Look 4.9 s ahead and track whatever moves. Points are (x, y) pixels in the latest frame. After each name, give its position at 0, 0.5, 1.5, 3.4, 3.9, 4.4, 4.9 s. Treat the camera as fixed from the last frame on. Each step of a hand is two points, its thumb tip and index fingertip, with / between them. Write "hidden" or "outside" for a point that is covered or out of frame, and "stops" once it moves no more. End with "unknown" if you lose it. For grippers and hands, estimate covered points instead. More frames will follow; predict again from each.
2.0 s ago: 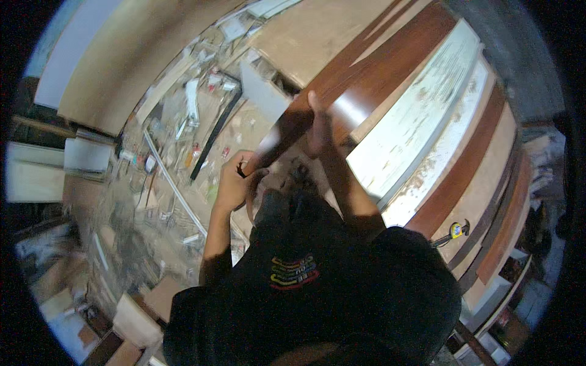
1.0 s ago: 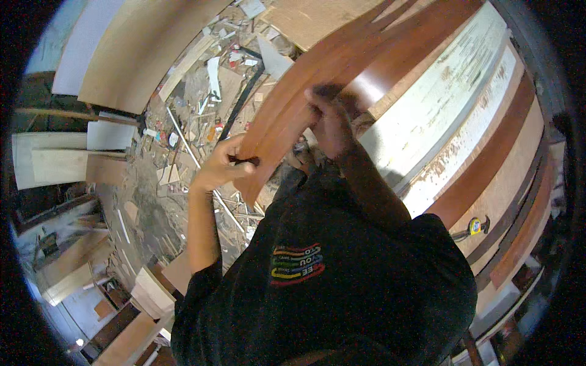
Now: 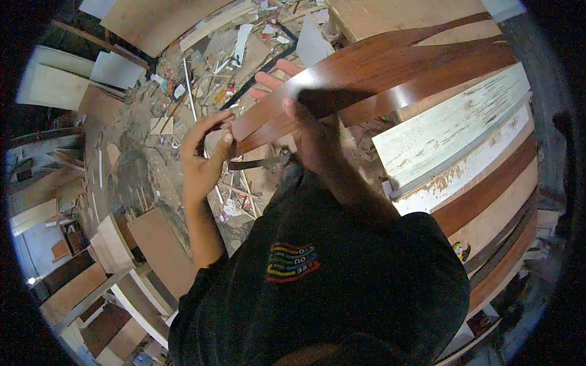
bunch of long brown veneer strips: (362, 66) (360, 62) (357, 48) outside (56, 273) (60, 274) (76, 309)
left hand: (227, 134)/(226, 118) (188, 89)/(194, 90) (214, 170)/(186, 138) (198, 178)/(192, 172) (192, 294)/(189, 295) (156, 337)/(156, 337) (152, 363)/outside
right hand: (289, 100)/(280, 65) (283, 104)/(277, 67) (255, 89)/(244, 89) unknown

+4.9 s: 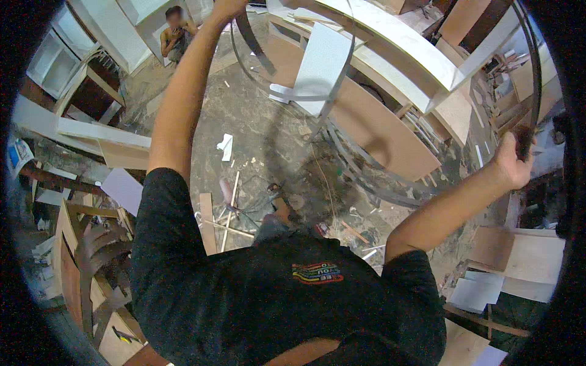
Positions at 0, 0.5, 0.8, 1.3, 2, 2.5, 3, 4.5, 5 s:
bunch of long brown veneer strips: (535, 82) outside outside outside (481, 175) (529, 230) (543, 254) (525, 61) (515, 41)
left hand: outside outside outside outside (398, 143)/(407, 132) (471, 225)/(480, 220) (461, 174)/(460, 172) (474, 68)/(471, 67) (455, 52)/(450, 52)
right hand: (526, 136)/(525, 134) (398, 91)/(395, 85) (339, 74)/(336, 86) (300, 19)/(264, 51) (536, 208)/(547, 203) unknown

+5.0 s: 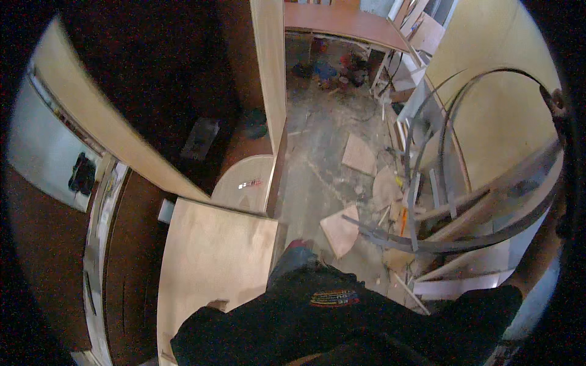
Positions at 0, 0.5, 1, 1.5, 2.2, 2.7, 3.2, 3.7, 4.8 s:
bunch of long brown veneer strips: (531, 79) outside outside outside outside outside (162, 3) (136, 20) (126, 23)
left hand: (243, 273)/(237, 270) (323, 112)/(320, 111) (304, 97)/(300, 98) (285, 71)/(279, 72) (219, 16)/(208, 23) (190, 28)/(182, 36) (164, 33)/(159, 38) (137, 41)/(134, 46) (103, 30)/(101, 33)
right hand: (531, 73)/(544, 92) outside outside outside outside outside outside outside (151, 22)/(148, 21)

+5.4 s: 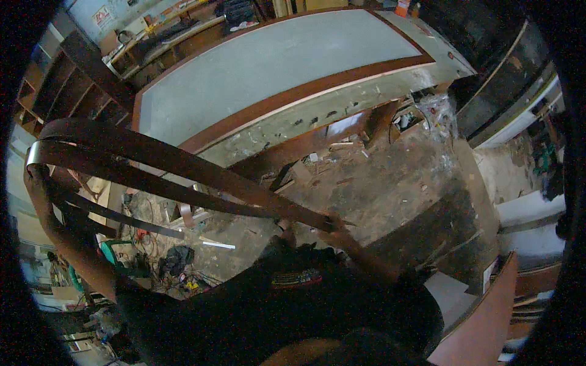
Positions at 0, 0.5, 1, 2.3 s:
bunch of long brown veneer strips: (165, 160) (201, 132) (262, 71) (307, 58)
left hand: (36, 152)/(43, 149) (89, 115)/(91, 108) (127, 112)/(129, 105) (175, 49)/(175, 44)
right hand: (316, 234)/(316, 215) (338, 181)/(339, 171) (448, 96)/(447, 89) (426, 110)/(432, 108)

